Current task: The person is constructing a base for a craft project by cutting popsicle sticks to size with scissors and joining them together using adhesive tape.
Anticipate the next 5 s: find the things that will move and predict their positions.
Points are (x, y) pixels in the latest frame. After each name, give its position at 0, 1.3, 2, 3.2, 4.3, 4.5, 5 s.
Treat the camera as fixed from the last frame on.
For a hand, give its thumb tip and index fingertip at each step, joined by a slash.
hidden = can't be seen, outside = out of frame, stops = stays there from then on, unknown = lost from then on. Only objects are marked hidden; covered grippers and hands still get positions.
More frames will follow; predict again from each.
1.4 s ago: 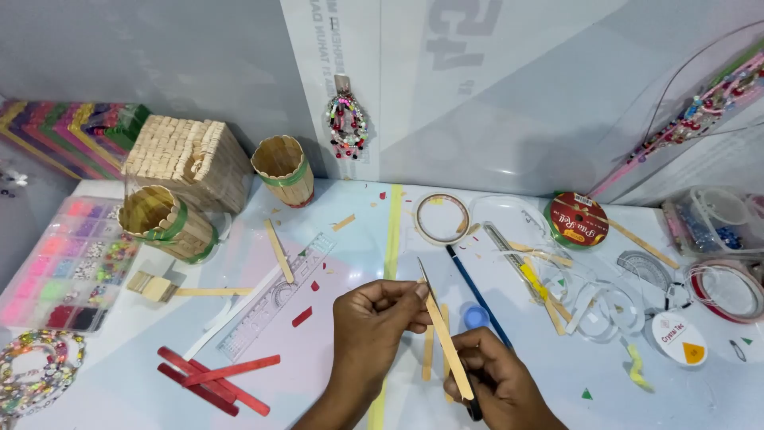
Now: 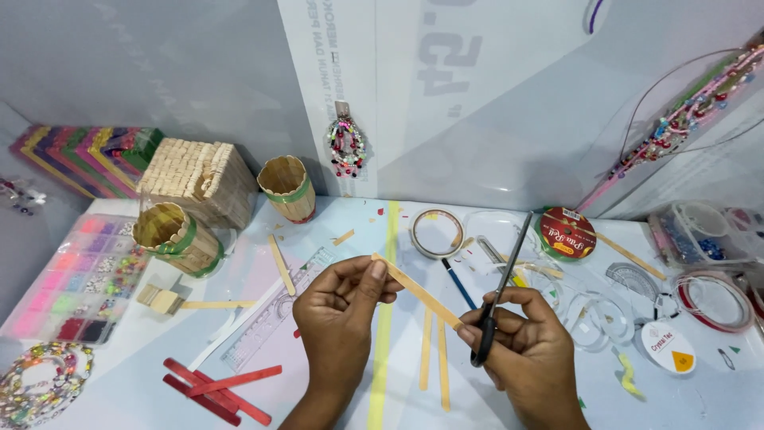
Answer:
black-handled scissors: (495, 301) (496, 285) (478, 303) (460, 337) (464, 336) (466, 337) (477, 315)
plain wooden popsicle stick: (418, 291) (411, 293) (418, 339) (433, 347) (431, 345) (425, 341) (399, 318)
left hand: (380, 267)/(380, 263) (401, 296)/(400, 282) (434, 314)/(436, 299) (449, 315)/(452, 301) (448, 310)/(447, 302) (440, 306)/(437, 296) (397, 280)/(395, 275)
right hand: (464, 332)/(488, 303) (467, 310)/(493, 283) (460, 336)/(473, 301) (451, 374)/(450, 336) (463, 372)/(459, 331) (465, 368)/(459, 335) (472, 352)/(475, 315)

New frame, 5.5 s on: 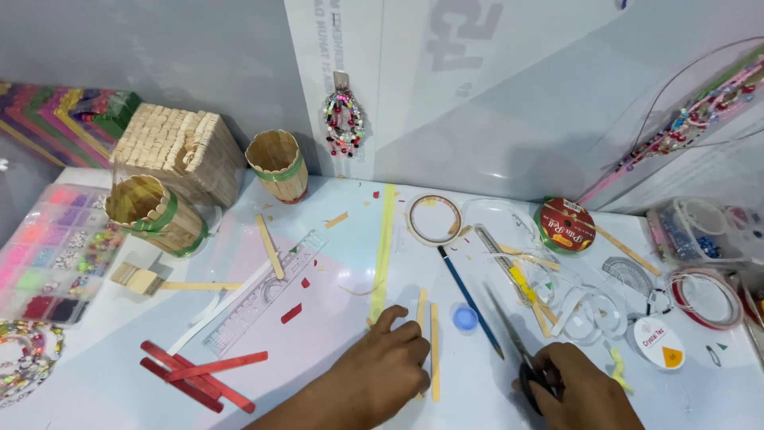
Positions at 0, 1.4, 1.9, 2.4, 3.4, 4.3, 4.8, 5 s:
plain wooden popsicle stick: (421, 320) (415, 346) stops
left hand: (399, 379)/(404, 390) (404, 363)/(407, 307) (407, 365)/(405, 308) (407, 366)/(405, 308) (410, 366)/(408, 308) (410, 370)/(416, 331) (392, 338)/(393, 307) (361, 306)/(362, 282)
right hand: (528, 390)/(535, 371) (410, 366)/(416, 308) (411, 365)/(415, 309) (417, 365)/(420, 306) (419, 375)/(426, 316) (422, 374)/(417, 338) (446, 342)/(438, 329) (455, 336)/(449, 331)

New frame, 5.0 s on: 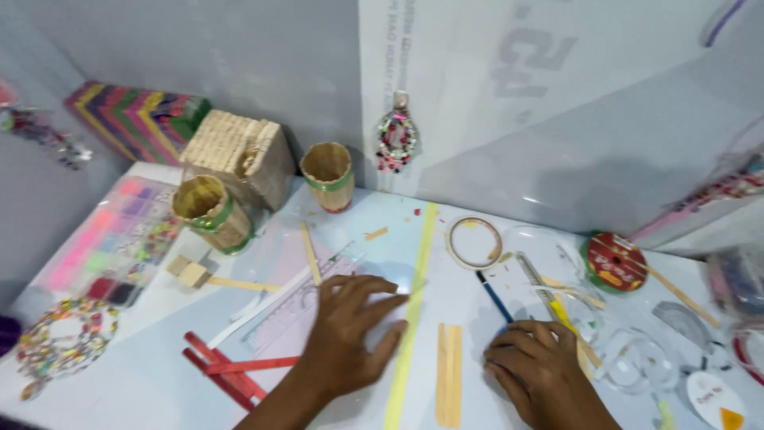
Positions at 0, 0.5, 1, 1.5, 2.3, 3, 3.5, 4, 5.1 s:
plain wooden popsicle stick: hidden hidden hidden hidden hidden hidden hidden (220, 142) (394, 343)
small bunch of plain popsicle sticks: hidden hidden hidden hidden hidden hidden hidden (214, 138) (383, 330)
plain wooden popsicle stick: (581, 354) (581, 354) (581, 354) (598, 365) (626, 382) hidden hidden hidden (593, 346)
left hand: (402, 324)/(405, 300) (288, 274)/(294, 250) (324, 271)/(307, 268) (334, 264)/(313, 262) (322, 265)/(311, 238) (236, 164)/(221, 187) (225, 165)/(226, 176) (172, 108)/(170, 112) (387, 322)/(388, 324)
right hand: (492, 366)/(485, 360) (570, 334)/(562, 321) (618, 341)/(609, 335) (597, 366)/(601, 375) (590, 327)/(597, 336) (550, 316)/(566, 319) (551, 321)/(566, 325) (554, 323)/(570, 325) (398, 352)/(396, 349)

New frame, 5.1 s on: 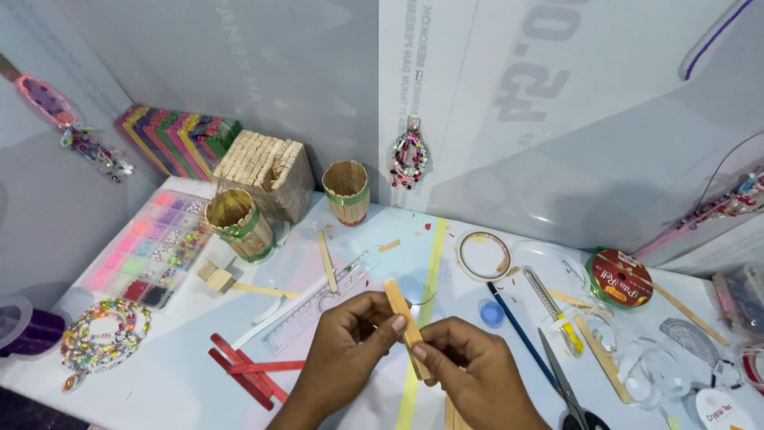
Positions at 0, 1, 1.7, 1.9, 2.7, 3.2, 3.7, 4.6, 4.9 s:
plain wooden popsicle stick: (412, 337) (503, 362) (513, 369) (514, 361) (510, 358) (502, 363) stops
small bunch of plain popsicle sticks: (403, 320) (367, 362) (387, 338) stops
blue bottle cap: (492, 313) (492, 313) (492, 313) (492, 313) (492, 313) (489, 309) (491, 323) (474, 368) (467, 374)
left hand: (405, 318)/(406, 322) (358, 362)/(359, 339) (461, 414)/(462, 347) (467, 417)/(468, 349) (469, 421)/(472, 356) (455, 382)/(464, 341) (456, 389)/(457, 353) stops
right hand: (414, 350)/(412, 347) (490, 394)/(494, 383) (490, 410)/(487, 347) (485, 407)/(481, 345) (476, 403)/(476, 343) (494, 328)/(485, 303) (494, 331)/(485, 311) (478, 383)/(474, 358) (465, 383)/(467, 368)

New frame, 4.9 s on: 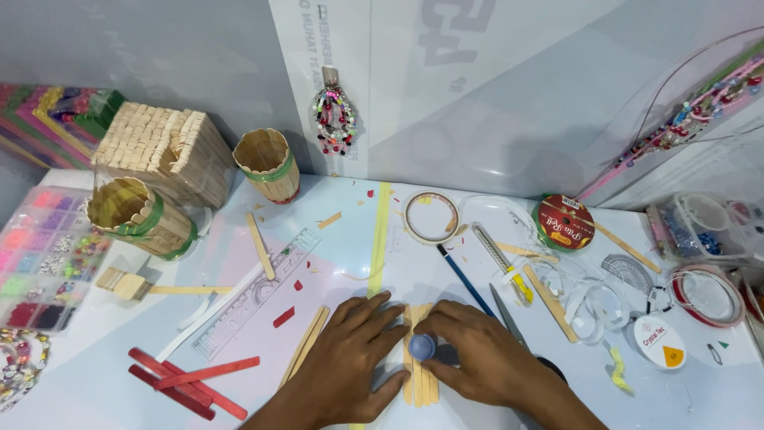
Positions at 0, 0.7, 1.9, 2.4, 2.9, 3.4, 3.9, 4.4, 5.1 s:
plain wooden popsicle stick: (407, 356) (407, 356) (407, 356) (405, 355) (398, 355) (391, 353) hidden hidden hidden
plain wooden popsicle stick: (417, 370) (417, 370) (417, 370) (413, 355) (407, 355) (400, 353) hidden hidden hidden
plain wooden popsicle stick: (425, 373) (425, 373) (425, 373) (425, 373) (425, 373) (425, 373) (428, 353) (419, 351) (417, 355)
blue bottle cap: (421, 346) (421, 347) (421, 347) (443, 332) (455, 333) (459, 335) (454, 345) (444, 364) (428, 350)
left hand: (409, 372)/(409, 326) (420, 385)/(417, 323) (421, 386)/(418, 319) (417, 386)/(414, 317) (406, 387)/(413, 320) (396, 385)/(406, 317) (435, 392)/(433, 325) (426, 391)/(426, 321) (425, 389)/(422, 317)
right hand: (419, 359)/(420, 343) (425, 362)/(413, 340) (422, 361)/(414, 338) (447, 351)/(440, 324) (460, 349)/(450, 326) (462, 348)/(454, 333) (461, 361)/(451, 341) (455, 383)/(437, 359) (432, 366)/(423, 340)

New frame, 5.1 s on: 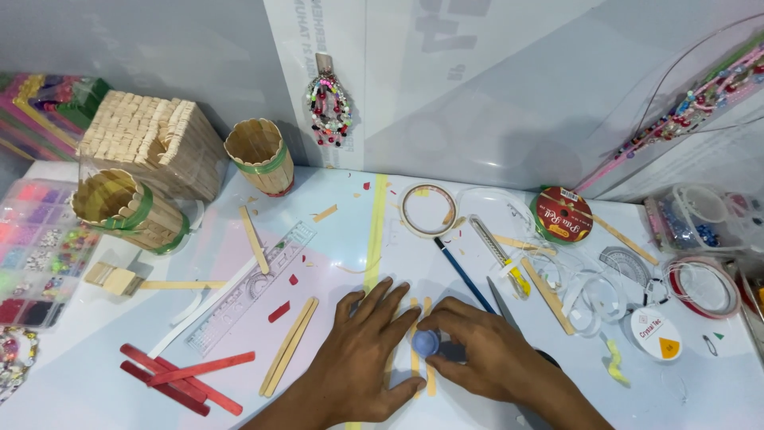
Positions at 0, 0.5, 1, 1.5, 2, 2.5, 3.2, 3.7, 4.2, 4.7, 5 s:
plain wooden popsicle stick: (414, 350) (414, 351) (412, 339) (395, 316) (400, 318) (429, 340) (427, 341) (424, 339) (420, 339) stops
blue bottle cap: (425, 343) (426, 342) (456, 318) (456, 318) (456, 319) (464, 320) (458, 329) (450, 329) (436, 338) stops
left hand: (422, 382)/(419, 310) (425, 383)/(417, 305) (421, 369)/(405, 321) (390, 328)/(382, 329) (392, 326)/(390, 321) (415, 341)/(419, 338) (423, 339)/(428, 335) (416, 347)/(419, 337) (415, 345)/(419, 335) (397, 331)/(405, 321) (405, 348)/(409, 338)
right hand: (429, 360)/(420, 333) (428, 358)/(420, 333) (462, 336)/(452, 310) (463, 336)/(452, 311) (462, 338)/(452, 311) (473, 338)/(462, 311) (466, 347)/(455, 325) (456, 344)/(448, 326) (442, 351)/(431, 333) stops

